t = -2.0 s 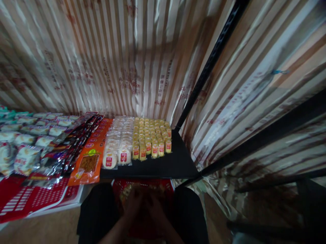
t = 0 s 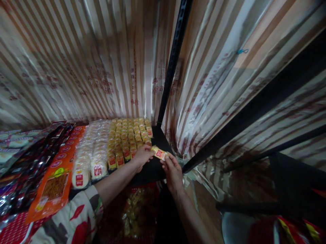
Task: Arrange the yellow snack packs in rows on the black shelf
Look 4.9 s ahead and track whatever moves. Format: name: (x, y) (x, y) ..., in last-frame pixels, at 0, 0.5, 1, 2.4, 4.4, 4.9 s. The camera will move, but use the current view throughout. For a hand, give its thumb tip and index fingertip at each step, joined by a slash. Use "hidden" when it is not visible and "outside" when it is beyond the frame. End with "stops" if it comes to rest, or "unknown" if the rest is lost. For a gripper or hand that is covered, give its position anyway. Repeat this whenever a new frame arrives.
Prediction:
yellow snack pack: (159, 153) (162, 131) (159, 123) (153, 124) stops
left hand: (155, 152)/(154, 151) (161, 135)/(158, 134) (160, 133)/(160, 127) (158, 140)/(157, 131) (117, 213)/(118, 209) (124, 210)/(125, 202)
right hand: (166, 156)/(167, 153) (163, 127)/(165, 128) unknown

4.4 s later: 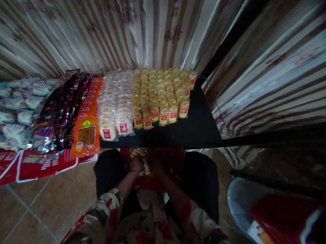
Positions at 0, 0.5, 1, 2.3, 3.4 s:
yellow snack pack: hidden (155, 160) (167, 162) (212, 123) hidden
left hand: (142, 162)/(142, 159) (150, 164)/(151, 158) (154, 170)/(161, 163) (205, 118)/(215, 118) (200, 86)/(200, 87)
right hand: (149, 159)/(146, 157) (162, 153)/(159, 153) (179, 158)/(173, 152) (208, 128)/(207, 122) (198, 90)/(197, 88)

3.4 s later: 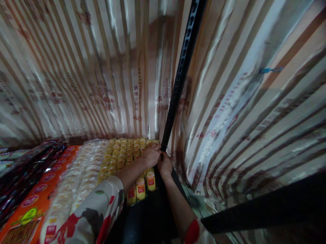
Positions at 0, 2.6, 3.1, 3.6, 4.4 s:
left hand: (158, 155)/(160, 154) outside outside outside outside

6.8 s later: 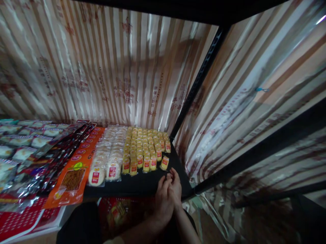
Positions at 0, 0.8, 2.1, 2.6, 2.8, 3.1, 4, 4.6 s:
yellow snack pack: hidden hidden hidden hidden hidden (138, 207) (167, 182) (169, 152)
yellow snack pack: (165, 163) (161, 159) stops
left hand: (163, 175)/(176, 185) (158, 193)/(163, 190) unknown
right hand: (166, 175)/(167, 169) (160, 162)/(166, 159) (127, 213)/(124, 215) unknown

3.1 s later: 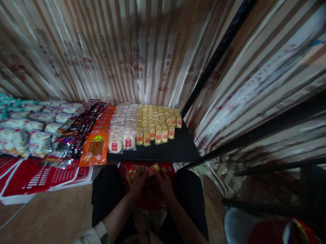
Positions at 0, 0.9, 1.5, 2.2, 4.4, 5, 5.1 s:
yellow snack pack: (154, 169) (179, 151) (181, 127) (177, 125) stops
left hand: (147, 168)/(148, 172) (179, 147)/(177, 145) (187, 134)/(189, 131) (178, 134)/(182, 130) (141, 173)/(140, 174) (154, 175)/(155, 173) (157, 176)/(158, 173)

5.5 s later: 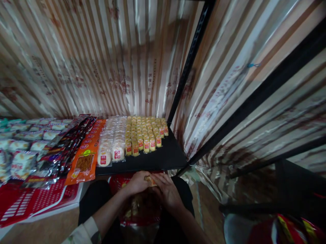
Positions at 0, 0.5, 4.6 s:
yellow snack pack: (150, 180) (167, 152) (166, 139)
left hand: (150, 183)/(154, 181) (165, 153)/(167, 144) (128, 184)/(128, 187)
right hand: (154, 187)/(149, 175) (167, 152)/(170, 148) unknown

